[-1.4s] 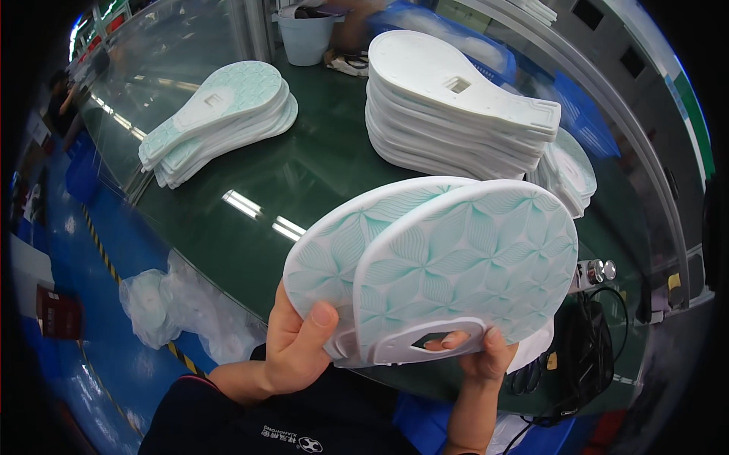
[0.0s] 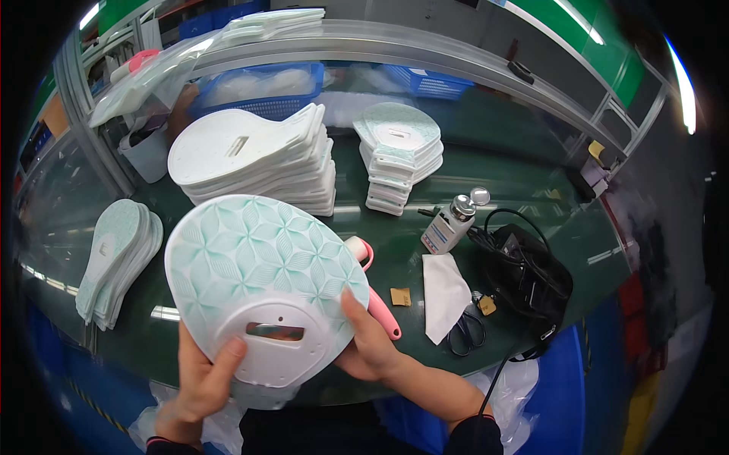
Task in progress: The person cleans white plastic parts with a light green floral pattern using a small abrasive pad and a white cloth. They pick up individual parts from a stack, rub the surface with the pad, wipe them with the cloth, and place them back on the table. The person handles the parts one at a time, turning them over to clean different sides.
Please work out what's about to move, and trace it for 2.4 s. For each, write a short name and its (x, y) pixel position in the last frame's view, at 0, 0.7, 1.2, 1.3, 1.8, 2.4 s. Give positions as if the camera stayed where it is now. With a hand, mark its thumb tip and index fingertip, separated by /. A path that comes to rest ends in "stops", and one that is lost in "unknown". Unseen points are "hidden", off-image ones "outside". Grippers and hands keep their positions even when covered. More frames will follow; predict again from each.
pair of white plastic parts with green floral pattern: (265, 290) (488, 113) (478, 173) (471, 187) stops
left hand: (240, 344)/(205, 285) (492, 100)/(501, 91) (475, 166)/(471, 158) (458, 183)/(453, 171) (442, 192)/(437, 180) (444, 137)/(448, 123)
right hand: (344, 285)/(299, 278) (332, 361)/(304, 358) (330, 369)/(303, 369) (327, 368)/(301, 367) (328, 371)/(302, 369) (328, 374)/(303, 371)

